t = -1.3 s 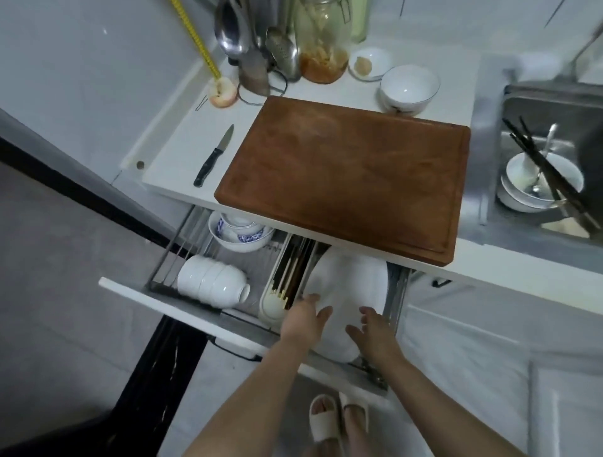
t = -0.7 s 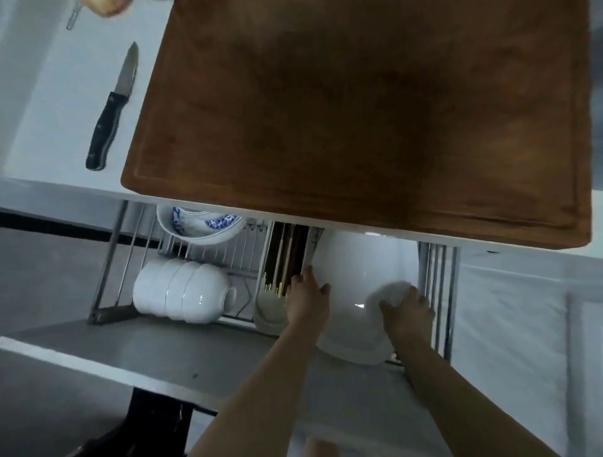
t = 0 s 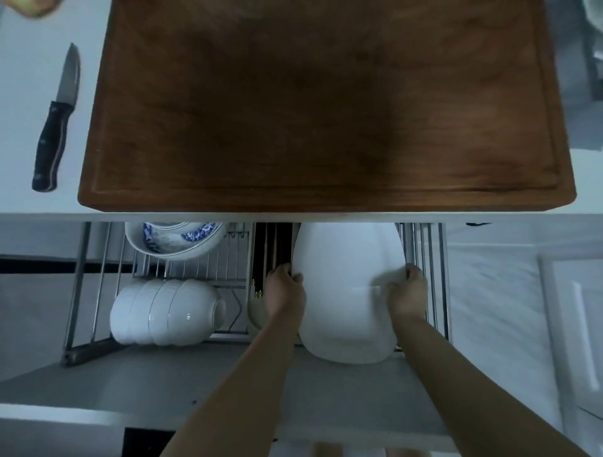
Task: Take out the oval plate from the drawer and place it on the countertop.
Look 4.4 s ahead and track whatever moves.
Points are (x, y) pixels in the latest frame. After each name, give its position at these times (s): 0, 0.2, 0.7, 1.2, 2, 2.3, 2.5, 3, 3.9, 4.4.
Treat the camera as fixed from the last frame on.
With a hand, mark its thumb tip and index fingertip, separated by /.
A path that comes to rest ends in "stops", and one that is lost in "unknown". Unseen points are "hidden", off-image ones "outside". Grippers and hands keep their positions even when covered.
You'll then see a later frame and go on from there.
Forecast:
white oval plate: (348, 285) (342, 288) (360, 322) (485, 420) hidden hidden outside outside outside outside
left hand: (294, 274)/(296, 272) (286, 274)/(284, 269) (279, 287)/(277, 276) (371, 376)/(354, 353) unknown
right hand: (397, 286)/(406, 265) (401, 284)/(404, 263) (437, 315)/(428, 285) (584, 416)/(580, 379) outside unknown

